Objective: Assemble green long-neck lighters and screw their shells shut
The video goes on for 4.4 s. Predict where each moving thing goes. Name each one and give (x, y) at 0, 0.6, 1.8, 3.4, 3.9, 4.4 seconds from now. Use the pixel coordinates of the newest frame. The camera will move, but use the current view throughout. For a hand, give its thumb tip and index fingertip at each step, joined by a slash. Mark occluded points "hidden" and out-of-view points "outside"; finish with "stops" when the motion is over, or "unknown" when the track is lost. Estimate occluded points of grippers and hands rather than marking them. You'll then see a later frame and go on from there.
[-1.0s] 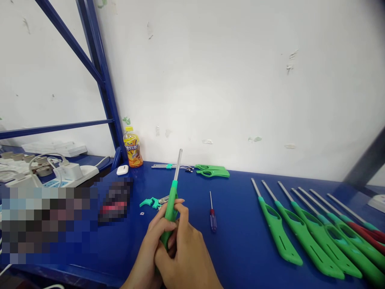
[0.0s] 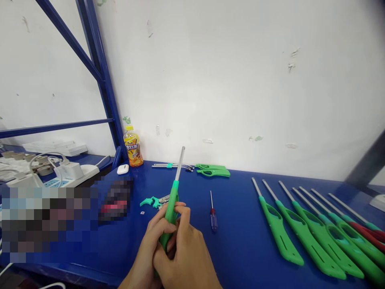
left hand: (177, 224)/(181, 204) (175, 225)/(179, 206) (177, 229)/(174, 225) unknown
right hand: (163, 247)/(165, 215) (164, 248)/(165, 217) (166, 250)/(168, 225) (168, 248)/(167, 214) (167, 247)/(167, 209) (166, 248)/(166, 212)

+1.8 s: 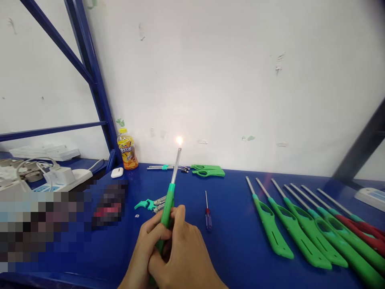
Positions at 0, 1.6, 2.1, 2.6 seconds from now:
right hand: (160, 252)/(162, 226) (162, 250)/(161, 216) (161, 249)/(162, 211) (161, 250)/(160, 214)

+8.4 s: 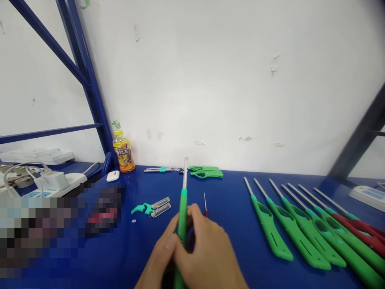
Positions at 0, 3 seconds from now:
green long-neck lighter: (182, 217) (235, 209)
green lighter shell half (smooth cover): (208, 173) (160, 222)
left hand: (173, 226)/(185, 213) (197, 275)/(215, 281)
right hand: (181, 236)/(181, 229) (172, 237)/(170, 223)

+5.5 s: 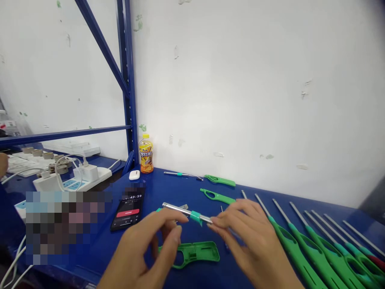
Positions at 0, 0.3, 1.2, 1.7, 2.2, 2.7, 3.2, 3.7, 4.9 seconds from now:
green lighter shell half (inner side with slots): (191, 253) (191, 253) (191, 253) (198, 256) (203, 257) (207, 263) (209, 265) stops
metal nozzle tube with teal collar and wires: (194, 215) (189, 249) (170, 253) (170, 257) (170, 252) (172, 255) (176, 260) (176, 264) (177, 265)
left hand: (178, 228)/(182, 223) (194, 263)/(202, 240) (164, 249)/(168, 261) (161, 255)/(165, 268) (162, 248)/(168, 259) (168, 252)/(175, 255) (173, 257)/(178, 268) (174, 262)/(178, 274) (172, 260)/(176, 277)
right hand: (218, 223)/(215, 231) (215, 245)/(213, 260) (212, 265)/(207, 223) (220, 271)/(212, 263) (219, 282)/(212, 264) (229, 284)/(223, 278) (230, 283)/(225, 279) (229, 283)/(224, 279) (228, 284)/(224, 283)

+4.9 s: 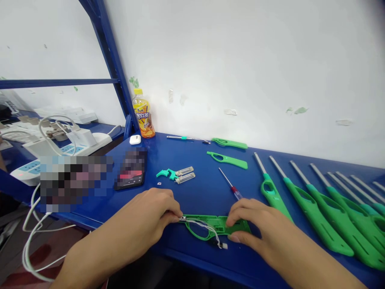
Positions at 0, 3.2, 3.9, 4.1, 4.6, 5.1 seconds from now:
green lighter shell half (inner side with slots): (215, 225) (216, 231) (217, 224) (217, 219) (218, 218) (221, 220)
metal nozzle tube with teal collar and wires: (180, 218) hidden (170, 209) (152, 205) stops
teal plastic trigger: (163, 173) (163, 173) (163, 173) (162, 172) (163, 170) (200, 213)
right hand: (231, 231)/(228, 231) (226, 229)/(224, 233) (224, 224)/(225, 229) (224, 217)/(223, 221) stops

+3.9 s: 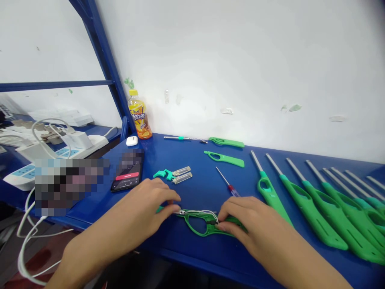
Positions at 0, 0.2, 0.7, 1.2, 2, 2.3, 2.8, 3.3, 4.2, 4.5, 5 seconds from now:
metal nozzle tube with teal collar and wires: (164, 210) (145, 206) stops
teal plastic trigger: (160, 173) (159, 173) (160, 171) (198, 213) (205, 217) (206, 216) (205, 214) (206, 214) (209, 220) stops
left hand: (174, 202)/(179, 202) (158, 178)/(163, 174) (153, 171)/(158, 170) (188, 209)/(196, 215) (196, 212)/(202, 221) (196, 212)/(202, 219) (191, 205)/(204, 212) (190, 206)/(204, 215) (198, 222)/(206, 227) (198, 222)/(202, 230) (198, 221)/(202, 229)
right hand: (221, 223)/(222, 228) (220, 216)/(220, 220) (220, 214)/(219, 216) (220, 216)/(220, 218) (221, 214)/(218, 219) (221, 215)/(217, 220) (219, 217)/(218, 222) (218, 219)/(218, 222) (230, 223)/(224, 235) (228, 231)/(220, 235) (230, 235)/(217, 237)

